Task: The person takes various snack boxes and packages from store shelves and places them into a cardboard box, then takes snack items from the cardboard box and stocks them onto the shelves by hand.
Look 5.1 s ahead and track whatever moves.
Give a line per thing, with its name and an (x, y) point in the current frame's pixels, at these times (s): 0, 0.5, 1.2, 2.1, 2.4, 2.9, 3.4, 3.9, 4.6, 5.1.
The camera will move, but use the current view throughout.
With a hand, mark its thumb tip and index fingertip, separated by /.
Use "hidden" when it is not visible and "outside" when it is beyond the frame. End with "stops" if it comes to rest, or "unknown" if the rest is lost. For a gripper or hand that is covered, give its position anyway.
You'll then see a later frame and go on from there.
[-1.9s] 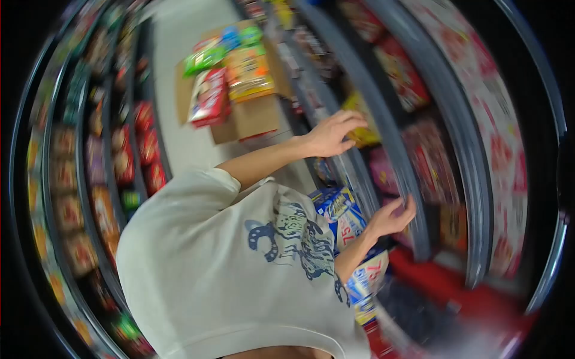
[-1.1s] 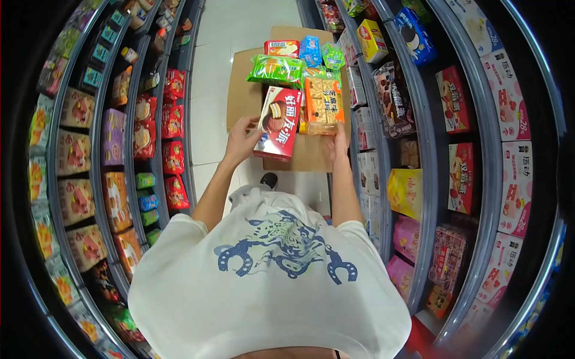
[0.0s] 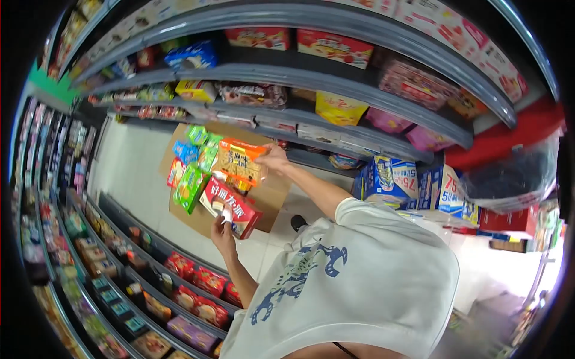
orange sesame sachima pack: (241, 161) (357, 153) (482, 125) (470, 115) (469, 114) (464, 112) stops
left hand: (227, 222)/(221, 215) (323, 174)/(308, 148) (465, 124)/(461, 106) (452, 133)/(454, 111) (451, 134)/(453, 112) (410, 108)/(406, 87) (408, 110)/(403, 89) (345, 176)/(340, 161) (228, 224)/(220, 225) (233, 231)/(225, 222)
right hand: (257, 160)/(264, 150) (389, 162)/(388, 140) (496, 139)/(501, 132) (477, 127)/(478, 125) (474, 126)/(476, 124) (470, 126)/(477, 126) (469, 128)/(478, 129) (389, 170)/(389, 163) (252, 208)/(255, 201) (242, 213)/(244, 199)

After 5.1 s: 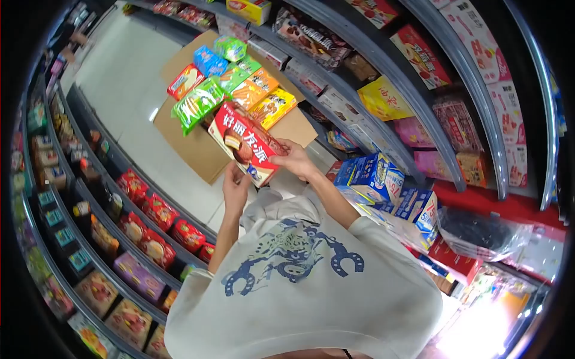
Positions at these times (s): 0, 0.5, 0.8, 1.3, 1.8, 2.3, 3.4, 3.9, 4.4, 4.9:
red Orion choco pie box: (247, 144) (305, 145) (374, 138) (432, 72) (424, 75) (421, 68) stops
pink and red pie box: hidden hidden (317, 138) (317, 138) (317, 138) (317, 138) (234, 132) (258, 161) (358, 125) (412, 86)
left hand: (249, 175)/(238, 161) (286, 146)/(292, 107) (359, 140)/(373, 110) (430, 75)/(445, 67) (432, 70)/(435, 62) (417, 74)/(423, 65) (239, 151)/(230, 154) (251, 186)/(239, 177) (325, 153)/(322, 114) (378, 72)/(403, 55)
right hand: (270, 159)/(273, 143) (330, 165)/(325, 137) (397, 154)/(394, 125) (466, 134)/(476, 128) (458, 119)/(468, 116) (445, 123)/(451, 118) (260, 139)/(263, 141) (278, 147)/(276, 151) (368, 130)/(360, 116) (413, 120)/(421, 105)

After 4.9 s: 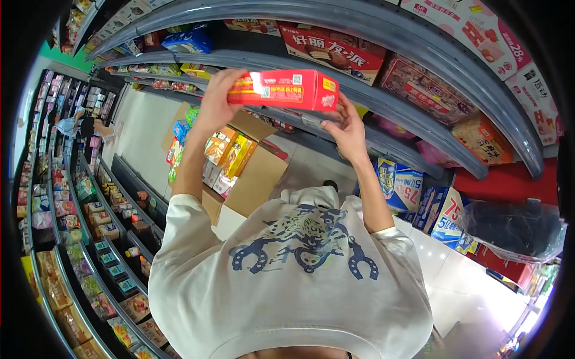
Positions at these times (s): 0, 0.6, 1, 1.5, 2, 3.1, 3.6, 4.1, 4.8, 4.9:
pink and red pie box: (282, 91) (238, 43) (242, 39) stops
green scallion cracker pack: (184, 166) (184, 166) (184, 166) (184, 166) (184, 166) (184, 166) (185, 166) (175, 188) (232, 230) (236, 228)
left hand: (240, 102)/(244, 71) (199, 47)/(211, 25) (207, 43)/(216, 23) (219, 33)/(234, 16) (239, 73)/(240, 64) (192, 196)/(183, 192) (178, 179)/(185, 178) (169, 201)/(171, 199) (215, 212)/(216, 206) (223, 212)/(222, 203)
right hand: (324, 122)/(336, 95) (314, 57)/(310, 30) (308, 42)/(313, 12) (313, 47)/(310, 16) (304, 52)/(302, 23) (244, 176)/(238, 168) (257, 183)/(258, 172) (247, 192)/(248, 180) (239, 222)/(240, 215) (245, 220)/(245, 215)

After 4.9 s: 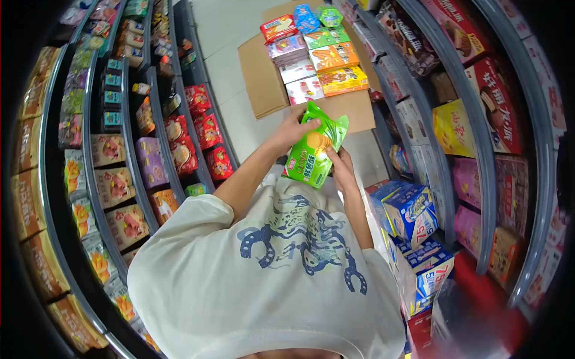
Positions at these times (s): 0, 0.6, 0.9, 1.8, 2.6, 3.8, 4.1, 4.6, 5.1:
green scallion cracker pack: (314, 145) (221, 97) (191, 81) (204, 15) outside outside outside outside outside
left hand: (318, 121)/(314, 110) (203, 103)/(210, 94) (172, 83)/(179, 75) (190, 9)/(200, 0) outside outside outside outside outside
right hand: (328, 146)/(324, 140) (233, 100)/(238, 96) (215, 78)/(223, 75) (225, 18)/(231, 20) (236, 10)/(246, 11) (265, 12)/(274, 16) (268, 11)/(276, 16) (263, 13)/(271, 19) (260, 14)/(268, 20)

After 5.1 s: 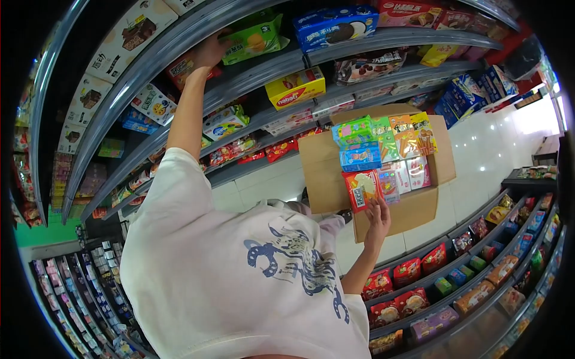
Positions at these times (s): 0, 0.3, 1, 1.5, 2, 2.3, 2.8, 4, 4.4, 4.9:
small red cracker pack: (363, 189) (363, 189) (366, 189) (361, 189) (365, 208) (363, 208) (236, 115) (198, 77) stops
left hand: (232, 41)/(228, 30) (236, 42)/(231, 31) (349, 202)/(355, 192) (354, 202)/(349, 191) (363, 216)/(356, 204) (359, 214)/(354, 199) (222, 130)/(217, 109) (186, 86)/(186, 72) (308, 196)/(314, 186) (360, 203)/(356, 191)
right hand: (378, 205)/(379, 197) (375, 203)/(375, 196) (394, 200)/(394, 194) (378, 194)/(382, 188) (384, 211)/(386, 209) (378, 223)/(379, 217) (358, 205)/(357, 198) (369, 215)/(369, 209) (387, 214)/(389, 209) (387, 189)/(399, 181)

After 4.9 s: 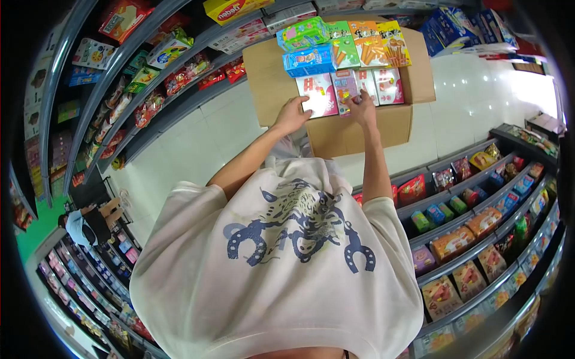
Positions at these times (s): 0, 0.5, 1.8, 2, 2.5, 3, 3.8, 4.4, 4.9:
bunch of small lilac snack boxes: (345, 91) (348, 92) (357, 91) (358, 91) (358, 88) (381, 113) (251, 170) (148, 204) (135, 213)
left hand: (311, 113)/(307, 100) (319, 120)/(318, 106) (336, 114)/(336, 101) (330, 115)/(329, 102) (328, 115)/(326, 102) (335, 116)/(331, 103) (272, 162)/(269, 135) (165, 196)/(165, 183) (144, 209)/(143, 196)
right hand: (346, 99)/(362, 92) (346, 98)/(359, 92) (352, 90)/(354, 95) (354, 89)/(355, 94) (356, 86)/(356, 91) (395, 111)/(384, 107) (302, 148)/(299, 136) (173, 175)/(178, 171) (149, 187)/(154, 181)

